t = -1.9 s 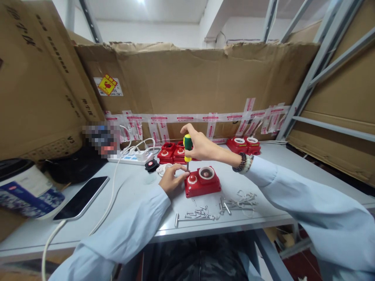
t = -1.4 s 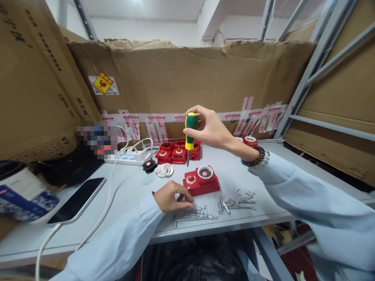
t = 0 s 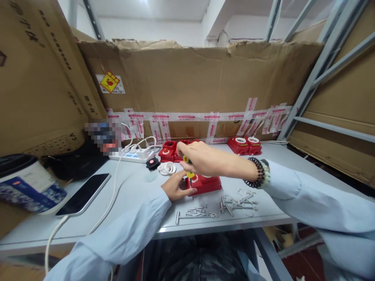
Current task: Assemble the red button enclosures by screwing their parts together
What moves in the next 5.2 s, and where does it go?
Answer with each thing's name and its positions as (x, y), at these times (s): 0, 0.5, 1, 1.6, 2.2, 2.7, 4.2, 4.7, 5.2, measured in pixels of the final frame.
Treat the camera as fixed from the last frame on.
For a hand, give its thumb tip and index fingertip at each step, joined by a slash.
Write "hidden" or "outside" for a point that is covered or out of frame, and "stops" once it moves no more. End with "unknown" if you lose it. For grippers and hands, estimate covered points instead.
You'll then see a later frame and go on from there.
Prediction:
green and yellow screwdriver: (189, 168) (188, 167) (191, 170) (190, 168) (191, 168) (192, 167) (191, 164) (189, 163) (187, 160)
left hand: (195, 190)/(195, 175) (195, 189)/(195, 176) (196, 189)/(194, 176) (195, 190)/(196, 174) (195, 190)/(195, 175) (196, 176)/(194, 177) (195, 179)/(194, 179) (193, 186)/(191, 186) (194, 181)/(189, 183)
right hand: (183, 163)/(182, 159) (184, 164)/(184, 160) (182, 159)/(188, 155) (184, 170)/(181, 161) (188, 165)/(173, 151) (181, 160)/(179, 146) (186, 158)/(184, 154) (189, 159)/(181, 155) (189, 158)/(174, 146)

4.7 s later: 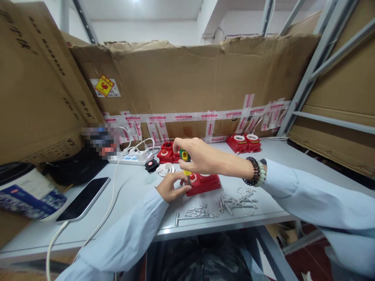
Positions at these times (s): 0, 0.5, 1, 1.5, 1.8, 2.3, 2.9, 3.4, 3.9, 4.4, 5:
green and yellow screwdriver: (186, 164) (183, 161) (216, 145) (217, 162) (216, 165) (228, 149) (227, 149) (226, 150) (226, 152) (216, 162) (226, 157)
red enclosure cover: (203, 180) (203, 180) (203, 180) (202, 176) (202, 176) (210, 148) (210, 148) (209, 150) (208, 152) (199, 170) (211, 160)
black square module with red center: hidden hidden hidden hidden hidden (208, 171) (159, 162) (154, 164) stops
white plastic ring: (205, 172) (205, 172) (205, 172) (205, 170) (205, 169) (216, 144) (216, 144) (215, 146) (214, 148) (203, 164) (201, 154)
silver screw: (190, 184) (190, 183) (197, 205) hidden hidden hidden hidden hidden hidden hidden hidden
left hand: (191, 186)/(190, 187) (192, 182)/(187, 184) (198, 203)/(197, 203) (187, 207)/(191, 209) (187, 187)/(187, 185) (209, 179)/(208, 164) (167, 163)/(164, 157) (153, 170)/(150, 160) (155, 179)/(152, 172) (201, 182)/(202, 158) (205, 160)/(206, 144)
right hand: (185, 160)/(177, 156) (185, 159)/(168, 148) (209, 135)/(204, 129) (214, 185)/(201, 159) (213, 185)/(202, 165) (215, 157)/(214, 145) (215, 157)/(215, 145) (214, 158)/(214, 147) (213, 160)/(213, 147) (208, 181)/(200, 158) (212, 167)/(210, 143)

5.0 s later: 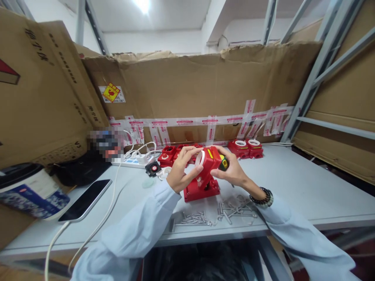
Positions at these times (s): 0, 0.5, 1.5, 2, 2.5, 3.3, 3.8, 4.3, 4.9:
green and yellow screwdriver: (224, 163) (224, 163) (223, 162) (220, 162) (214, 169) (215, 166) (219, 164) (218, 163) (224, 160)
red enclosure cover: (207, 165) (206, 172) (208, 160) (205, 163) (194, 164) (200, 165) (203, 162) (204, 163) (199, 171)
white plastic ring: (199, 159) (198, 164) (199, 158) (196, 163) (187, 168) (193, 163) (167, 173) (169, 170) (166, 169)
left hand: (202, 166)/(204, 150) (202, 174)/(202, 153) (199, 168)/(197, 160) (197, 172)/(199, 152) (190, 155)/(192, 164) (192, 163)/(194, 153) (166, 181)/(166, 169) (167, 180)/(170, 170) (201, 185)/(199, 158)
right hand: (210, 173)/(208, 149) (212, 168)/(202, 155) (206, 174)/(210, 147) (204, 178)/(207, 149) (209, 170)/(193, 168) (206, 171)/(201, 154) (209, 170)/(207, 149) (208, 172)/(206, 149) (210, 171)/(211, 145)

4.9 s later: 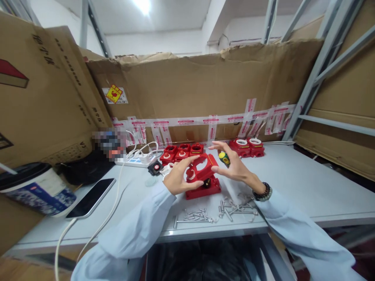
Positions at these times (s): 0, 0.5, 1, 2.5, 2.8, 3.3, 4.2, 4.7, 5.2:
green and yellow screwdriver: (224, 158) (218, 173) (234, 155) (238, 160) (219, 167) (215, 170) stops
red enclosure cover: (200, 169) (203, 179) (221, 158) (208, 149) stops
red enclosure base: (203, 190) (203, 191) (221, 166) (208, 157) stops
red button enclosure with white ring: (240, 147) (240, 147) (240, 147) (224, 167) (200, 177) (191, 178) (187, 171) stops
hex key with white tie: hidden hidden hidden hidden hidden (207, 177) (197, 186) stops
left hand: (202, 183)/(200, 157) (202, 193)/(203, 169) (195, 181)/(194, 162) (195, 186)/(197, 168) (199, 188)/(200, 165) (195, 192)/(198, 167) (192, 183)/(193, 160) stops
right hand: (211, 169)/(212, 144) (215, 192)/(204, 168) (227, 166)/(231, 157) (235, 172)/(235, 160) (217, 184)/(211, 167) (207, 175)/(207, 178) (206, 176)/(209, 182) (207, 176)/(209, 183) (208, 178)/(208, 177)

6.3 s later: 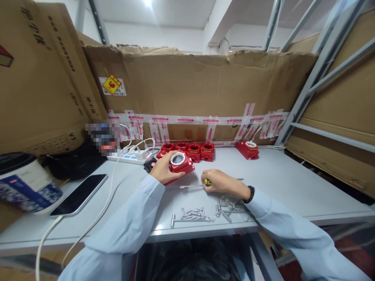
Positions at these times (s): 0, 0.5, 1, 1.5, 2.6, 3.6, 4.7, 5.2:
green and yellow screwdriver: (208, 182) (247, 194) (218, 165) (217, 166) (210, 165) (209, 162) (210, 161) (214, 163)
red button enclosure with white ring: (180, 165) (192, 180) (197, 184) stops
hex key with white tie: (189, 187) (229, 201) hidden hidden hidden hidden hidden hidden
left hand: (184, 173)/(181, 153) (193, 190)/(194, 168) (200, 195)/(201, 171) (200, 195)/(201, 171) (200, 195)/(202, 171) (199, 195)/(201, 171) (199, 195)/(201, 171) (203, 192)/(205, 171)
right hand: (208, 186)/(205, 186) (240, 200)/(238, 194) (220, 139)/(223, 152) (218, 142)/(221, 153) (205, 158)/(207, 156) (207, 164)/(200, 154) (209, 165)/(210, 155) (213, 166)/(207, 152)

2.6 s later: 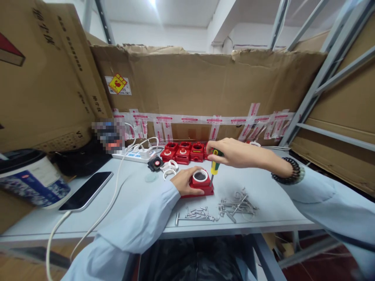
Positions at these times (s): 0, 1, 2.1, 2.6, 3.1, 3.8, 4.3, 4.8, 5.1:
green and yellow screwdriver: (215, 164) (214, 162) (216, 160) (219, 162) (221, 157) (225, 150) (223, 150) (221, 154) (220, 153)
silver screw: (211, 187) (211, 187) (211, 187) (211, 187) (213, 180) (211, 179) (210, 181) (206, 204) hidden
left hand: (204, 194)/(205, 170) (203, 194)/(205, 170) (203, 194)/(205, 171) (207, 191)/(209, 170) (214, 183)/(210, 181) (216, 183)/(207, 181) (208, 184)/(210, 184) (203, 202)/(206, 204) (203, 195)/(208, 191)
right hand: (210, 157)/(211, 156) (212, 163)/(205, 153) (214, 164)/(215, 154) (218, 165)/(212, 151) (217, 156)/(216, 137) (224, 147)/(221, 135) (222, 143)/(225, 136) (219, 149)/(221, 141) (220, 147)/(223, 140)

